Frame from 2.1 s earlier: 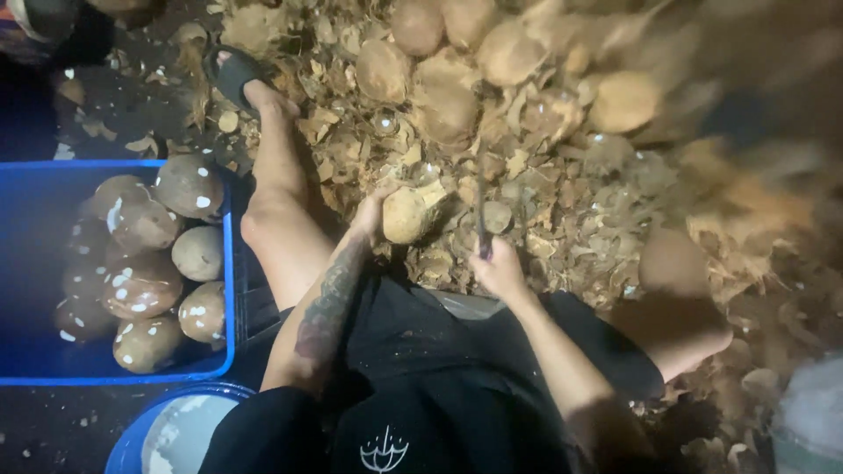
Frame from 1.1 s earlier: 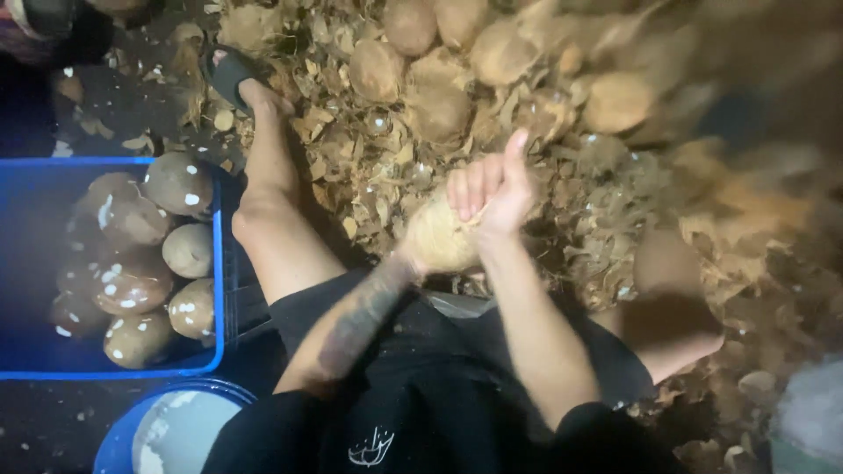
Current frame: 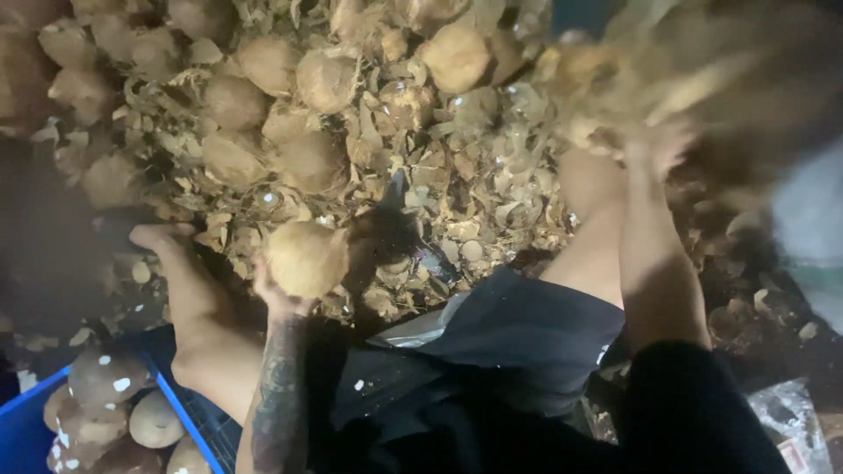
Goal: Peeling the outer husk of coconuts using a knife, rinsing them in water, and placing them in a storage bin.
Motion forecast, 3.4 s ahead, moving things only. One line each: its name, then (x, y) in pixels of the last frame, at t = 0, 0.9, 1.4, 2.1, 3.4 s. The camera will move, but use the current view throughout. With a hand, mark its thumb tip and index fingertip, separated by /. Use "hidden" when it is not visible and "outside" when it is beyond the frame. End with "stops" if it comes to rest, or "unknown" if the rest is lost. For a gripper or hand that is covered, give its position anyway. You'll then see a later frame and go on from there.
tan coconut: (306, 258) (329, 269) (328, 268) (327, 267) (328, 277)
curved knife with purple handle: (402, 221) (397, 225) (341, 314) (394, 297) (482, 379)
left hand: (265, 245)/(298, 229) (287, 262)/(316, 247) (298, 262)/(320, 249) (291, 259)/(317, 243) (285, 266)/(315, 250)
right hand: (631, 116)/(690, 119) (406, 309)/(410, 305) (388, 359)/(405, 373) (382, 375)/(391, 378) (400, 351)/(409, 349)

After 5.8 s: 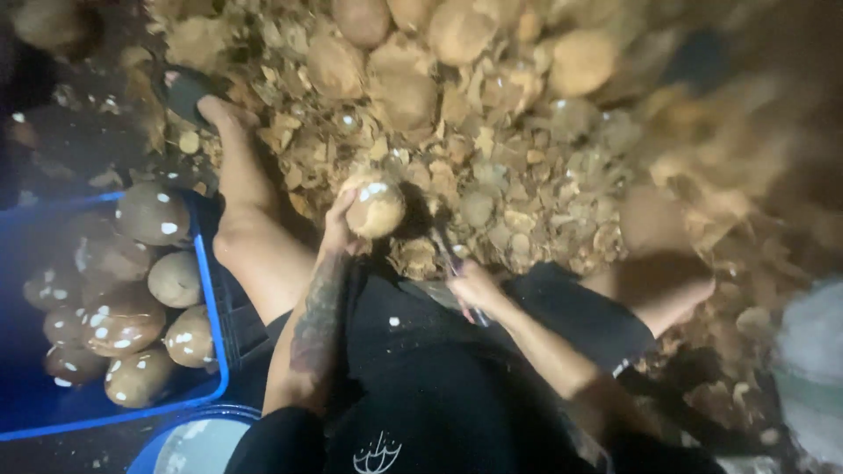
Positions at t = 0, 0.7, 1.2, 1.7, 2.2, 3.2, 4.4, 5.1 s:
curved knife with purple handle: (445, 250) (429, 239) (551, 170) (470, 226) (450, 236) (443, 247) (425, 237) (423, 231)
left hand: (352, 183)/(364, 175) (357, 185)/(381, 186) (325, 182)/(368, 167) (334, 176)/(364, 172) (332, 166)/(361, 160) (329, 164)/(363, 157) (357, 173)/(382, 171) (344, 173)/(372, 166)
right hand: (452, 288)/(454, 276) (446, 301)/(457, 314) (469, 273)/(471, 267) (469, 278)/(478, 292) (461, 288)/(462, 296) (444, 281)/(451, 288) (436, 281)/(437, 285) (445, 279)/(447, 264)

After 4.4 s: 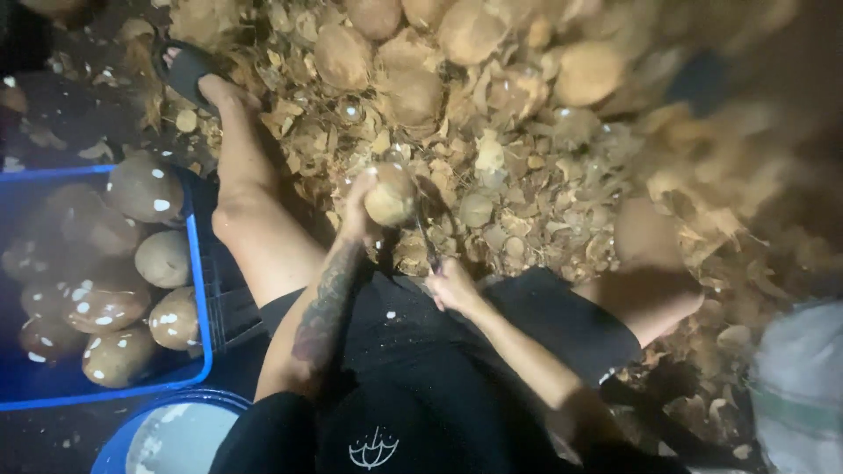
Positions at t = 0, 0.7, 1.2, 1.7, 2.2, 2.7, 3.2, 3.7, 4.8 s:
tan coconut: (390, 196) (382, 188) (389, 189) (385, 185) (383, 185) (382, 193) (384, 191) (266, 181) outside
curved knife with purple handle: (425, 234) (424, 228) (480, 272) (575, 348) (498, 185) (425, 224) (524, 304) (408, 215) outside
left hand: (363, 166)/(387, 167) (350, 164)/(378, 161) (359, 162)/(389, 167) (352, 160)/(385, 166) (348, 164)/(377, 159) (356, 171)/(379, 164) (357, 170)/(380, 166) (217, 216)/(251, 172) outside
right hand: (433, 278)/(433, 283) (442, 277)/(445, 262) (459, 290)/(466, 278) (455, 291)/(464, 293) (461, 274)/(464, 280) (440, 278)/(446, 278) (450, 283)/(459, 292) (410, 297)/(415, 301) outside

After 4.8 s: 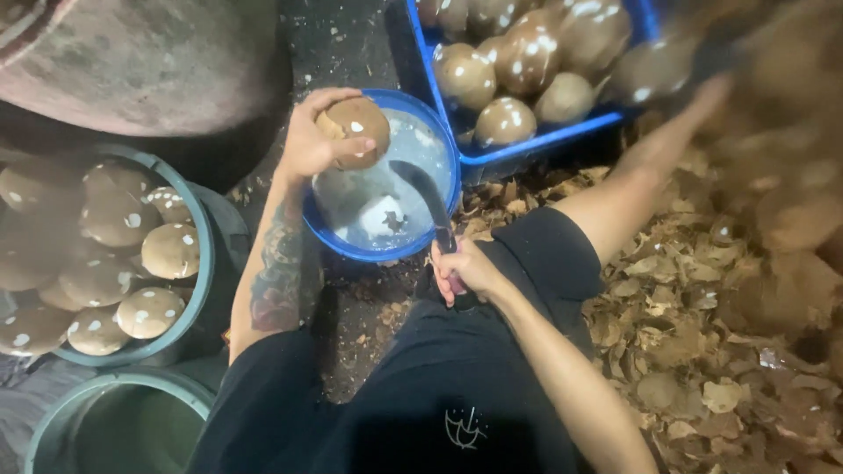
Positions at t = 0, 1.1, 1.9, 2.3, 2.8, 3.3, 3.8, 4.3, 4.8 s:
tan coconut: (353, 133) (495, 107) (704, 352) (709, 342) (709, 343) (703, 347) (710, 346) (719, 359) (708, 343)
curved knife with purple handle: (429, 204) (628, 221) (694, 411) (707, 422) (715, 409) (748, 456) outside (730, 446) outside
left hand: (373, 151)/(359, 100) (466, 55)/(497, 46) (758, 341)/(732, 340) (741, 315)/(726, 332) (740, 318)/(723, 333) (738, 309)/(733, 350) (744, 325)/(726, 322) (752, 334)/(748, 346) (750, 320)/(725, 331)
right hand: (441, 274)/(446, 274) (550, 291)/(558, 294) (642, 432)/(653, 440) (644, 434)/(642, 442) (653, 432)/(661, 433) (666, 447)/(664, 453) outside (660, 453)/(654, 467) outside

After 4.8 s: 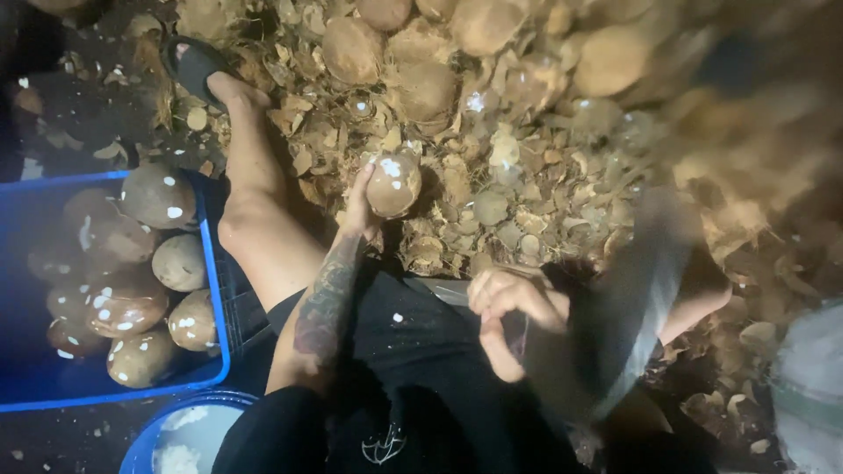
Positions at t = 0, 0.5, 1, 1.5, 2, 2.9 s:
curved knife with purple handle: (619, 323) (479, 214) (452, 224) (465, 216) (458, 220) (436, 230)
left hand: (365, 159)/(389, 163) (360, 165)/(382, 161) (356, 158)/(376, 157) (365, 167)/(382, 163) (358, 168)/(379, 161) (385, 170)/(398, 176)
right hand: (456, 285)/(464, 287) (454, 274)/(461, 290) (451, 280)/(455, 280) (464, 268)/(471, 275) (460, 268)/(469, 289) (450, 280)/(458, 266)

